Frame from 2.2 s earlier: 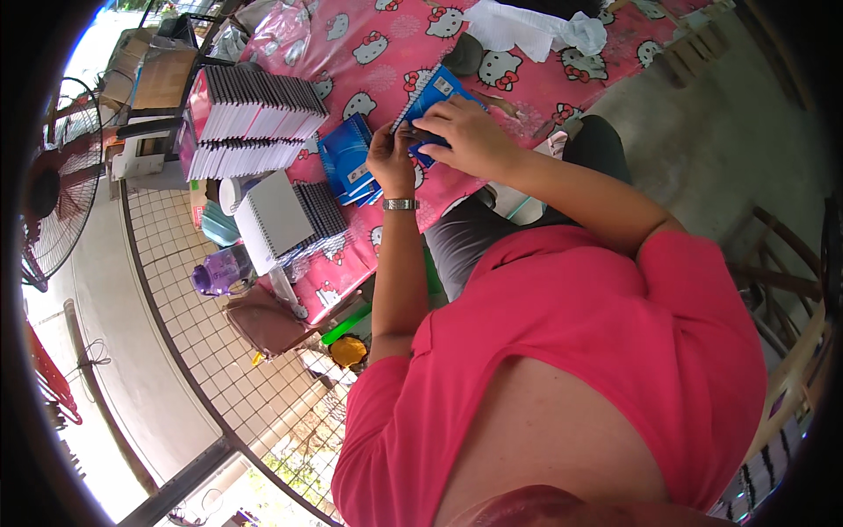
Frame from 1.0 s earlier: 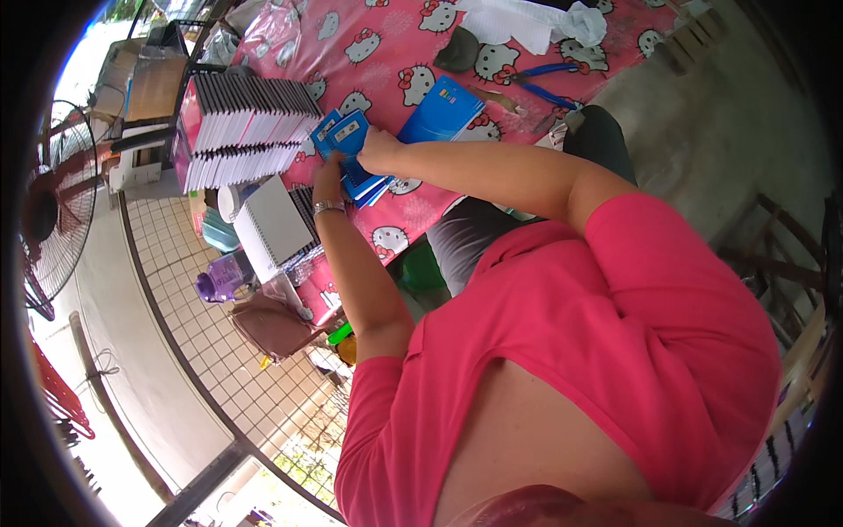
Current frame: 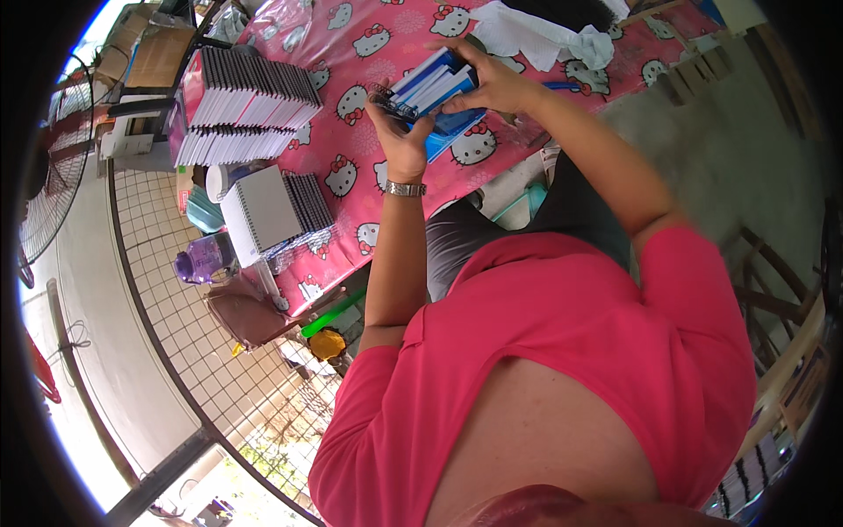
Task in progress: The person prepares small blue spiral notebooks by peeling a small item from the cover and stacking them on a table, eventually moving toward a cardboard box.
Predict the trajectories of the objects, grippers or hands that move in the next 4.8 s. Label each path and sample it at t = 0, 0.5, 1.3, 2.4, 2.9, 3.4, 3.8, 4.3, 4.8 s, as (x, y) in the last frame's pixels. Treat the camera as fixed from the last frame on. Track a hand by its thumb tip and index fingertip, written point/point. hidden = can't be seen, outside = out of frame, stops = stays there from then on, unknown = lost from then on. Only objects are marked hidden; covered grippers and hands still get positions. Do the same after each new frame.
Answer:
bundle of blue spiral notebooks: (428, 90) (426, 96) (426, 99) (378, 137) (314, 161) (289, 190) (220, 237) (218, 225) (219, 216)
blue spiral notebook with white pages: (258, 213) (258, 213) (258, 213) (258, 213) (258, 213) (269, 201) (253, 210) hidden hidden
left hand: (429, 116)/(386, 80) (439, 121)/(399, 90) (441, 115)/(408, 93) (402, 145)/(385, 100) (303, 207)/(292, 183) (344, 235)/(345, 234) (252, 245)/(247, 230) (211, 226)/(216, 213) (214, 218)/(215, 206)
right hand: (446, 112)/(425, 49) (454, 125)/(439, 62) (466, 126)/(448, 60) (444, 126)/(425, 80) (369, 124)/(368, 117) (345, 148)/(345, 140) (250, 198)/(263, 186) (216, 241)/(244, 228) (223, 240)/(249, 214)

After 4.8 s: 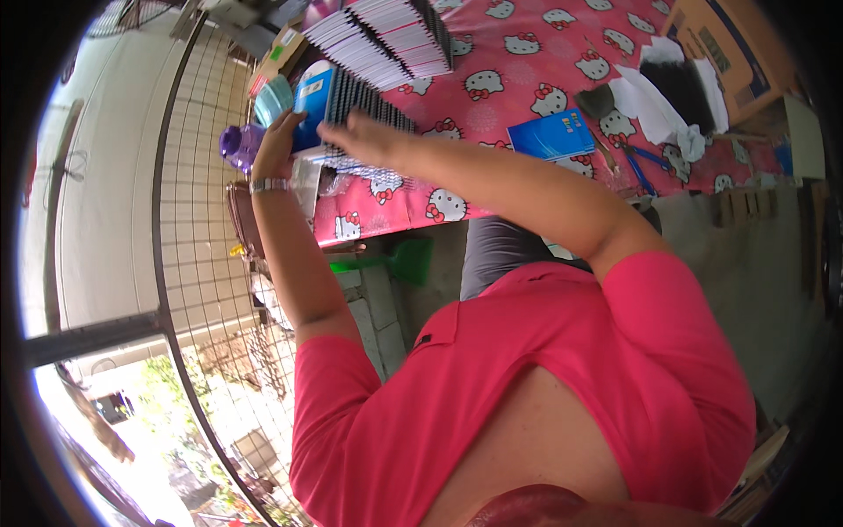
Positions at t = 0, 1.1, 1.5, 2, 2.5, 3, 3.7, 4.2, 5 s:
dark gray-green pad: (594, 101) (594, 101) (594, 101) (594, 101) (594, 101) (594, 101) (578, 108) (571, 128) (551, 110)
small blue spiral notebook: (552, 136) (552, 136) (552, 136) (555, 137) (548, 136) (542, 137) (526, 138) (542, 137) (543, 132)
black spiral binding coil: hidden hidden hidden hidden hidden (570, 145) (570, 149) (561, 149) (537, 137)
left hand: (302, 113)/(304, 106) (336, 171)/(329, 184) (495, 184)/(471, 168) (521, 154)/(532, 143) (540, 142)/(534, 131) (551, 147)/(552, 130) (542, 150)/(534, 135) (532, 144)/(527, 127) (518, 133)/(514, 117)
right hand: (318, 129)/(343, 126) (671, 68)/(667, 65) (671, 91)/(660, 83) (583, 143)/(577, 132) (574, 138)/(570, 128) (566, 142)/(564, 123) (575, 125)/(564, 102) (574, 143)/(549, 128) (553, 129)/(524, 114)

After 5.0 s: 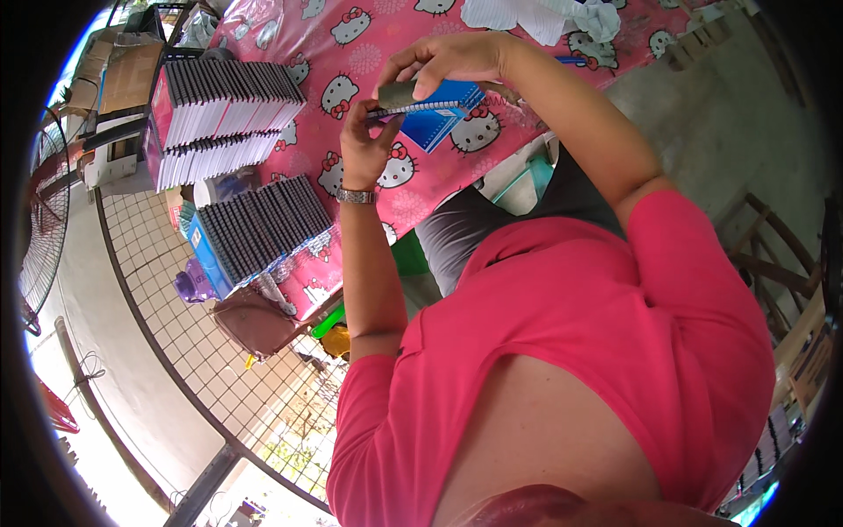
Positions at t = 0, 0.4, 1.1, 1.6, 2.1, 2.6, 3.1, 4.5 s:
blue-handled pliers: (568, 61) (568, 61) (414, 141) (450, 118) (554, 70) stops
dark gray-green pad: (399, 95) (482, 29) (492, 30) stops
small blue spiral notebook: (424, 103) (423, 90) (421, 90) (371, 104) (346, 159) stops
small blue spiral notebook: (431, 128) (431, 128) (431, 128) (431, 128) (431, 128) (439, 100) (421, 109) (411, 120)
black spiral binding coil: (424, 107) (401, 80) (399, 86) (346, 105) hidden hidden hidden hidden
left hand: (401, 116)/(387, 102) (382, 108)/(379, 104) (388, 121)/(384, 118) (355, 139)/(359, 136) (298, 137)/(295, 129) (455, 121)/(453, 106) (423, 107)/(420, 93) (441, 108)/(423, 103)
right hand: (424, 104)/(388, 101) (487, 60)/(480, 18) (416, 150)/(399, 122) (443, 122)/(436, 106) outside outside outside (450, 111)/(440, 102)

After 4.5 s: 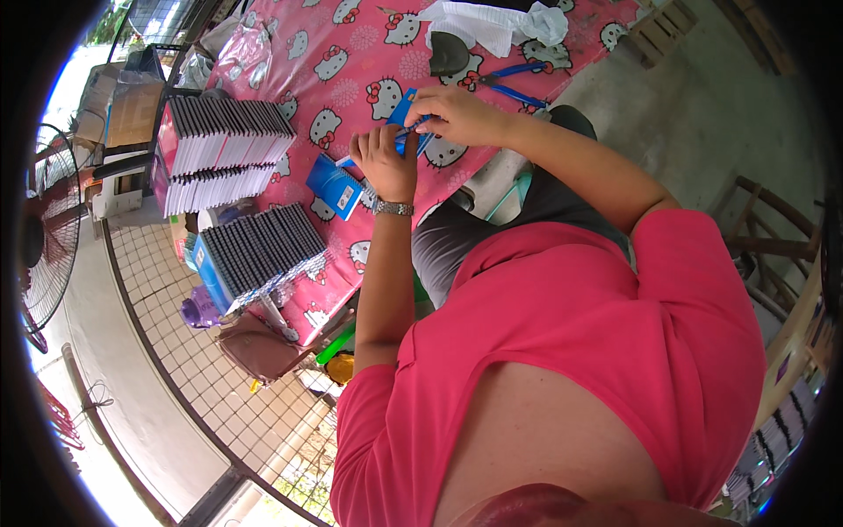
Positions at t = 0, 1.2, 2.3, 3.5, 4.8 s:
dark gray-green pad: (448, 54) (446, 71) hidden (634, 214) (598, 176)
small blue spiral notebook: (386, 142) (384, 152) (603, 216) (607, 214) (584, 183)
black spiral binding coil: (424, 123) hidden (620, 226) (614, 220) (611, 194)
left hand: (416, 131)/(398, 128) (403, 136)/(391, 129) (581, 204)/(577, 180) (586, 205)/(587, 185) (581, 186)/(573, 168)
right hand: (422, 132)/(412, 125) (436, 68)/(436, 45) (620, 211)/(597, 180) (640, 240)/(612, 200) (613, 201)/(585, 166)

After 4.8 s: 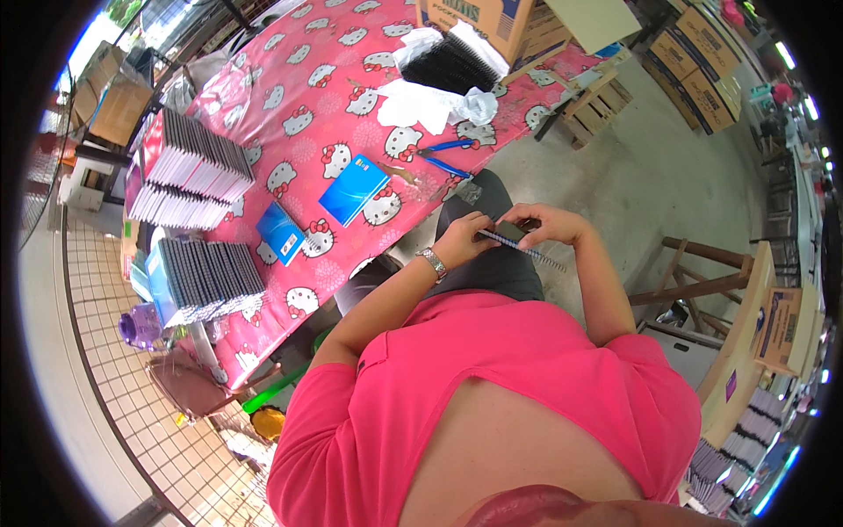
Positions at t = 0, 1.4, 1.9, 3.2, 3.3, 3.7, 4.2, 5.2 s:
blue-handled pliers: (444, 155) (360, 206) (351, 210) (435, 149) (451, 146) (461, 145) stops
dark gray-green pad: (510, 232) (395, 153) stops
small blue spiral notebook: (498, 238) (337, 188) (331, 193) (270, 216) (270, 234) (273, 227) stops
small blue spiral notebook: (354, 190) (354, 190) (354, 190) (354, 190) (354, 190) (353, 185) (337, 196) (336, 197)
black spiral binding coil: (524, 250) (336, 173) (336, 176) (259, 221) (260, 245) hidden hidden hidden
left hand: (497, 245)/(490, 230) (331, 193)/(319, 197) (325, 194)/(321, 201) (273, 234)/(269, 237) (275, 249)/(264, 254) (353, 202)/(344, 190) (339, 200)/(341, 186) (352, 197)/(345, 189)
right hand: (524, 253)/(500, 226) (367, 222)/(361, 191) (357, 228)/(348, 196) (423, 163)/(428, 139) (446, 148)/(451, 129) (427, 82)/(436, 67) (429, 62)/(426, 57) (366, 187)/(358, 182)

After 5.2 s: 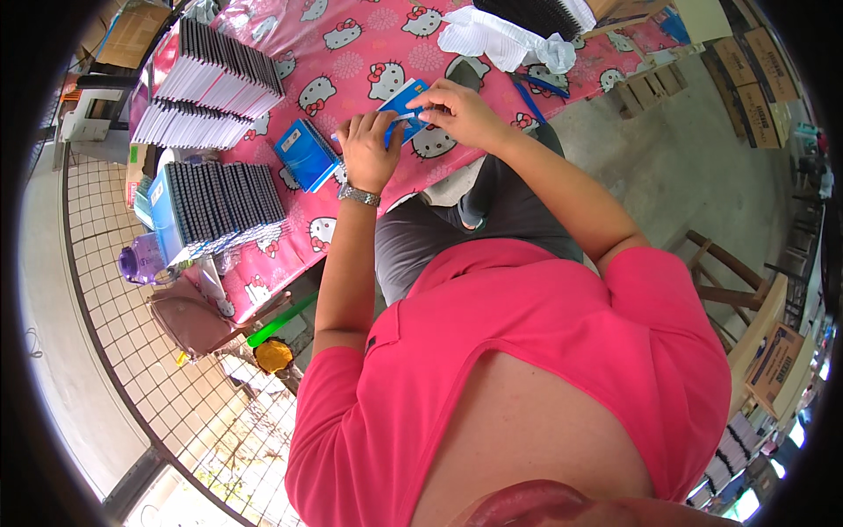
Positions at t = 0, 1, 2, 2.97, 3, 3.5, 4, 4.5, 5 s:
blue-handled pliers: (532, 90) (532, 90) (532, 90) (532, 90) (532, 90) (532, 90) (528, 91) (398, 142) (392, 166)
dark gray-green pad: (462, 76) (462, 76) (414, 107) (387, 106) (392, 103) (380, 109) (461, 63) stops
small blue spiral notebook: (385, 123) (387, 137) (399, 124) (393, 126) (393, 127) (396, 122) (403, 112) (387, 111) (390, 116)
black spiral binding coil: (435, 113) (428, 130) (448, 121) (406, 134) (402, 132) (386, 126) (383, 99) (370, 101) (371, 107)
left hand: (401, 124)/(394, 115) (410, 131)/(405, 116) (400, 137)/(383, 122) (370, 138)/(360, 124) (370, 136)/(360, 122) (365, 132)/(347, 111) (358, 124)/(349, 120) (356, 127)/(352, 126) (355, 137)/(351, 129)
right hand: (421, 115)/(412, 109) (421, 123)/(419, 110) (418, 118)/(394, 113) (386, 113)/(368, 111) (386, 115)/(369, 113) (376, 109)/(370, 106) (503, 107)/(512, 80) (400, 154)/(390, 130) (374, 159)/(371, 146)

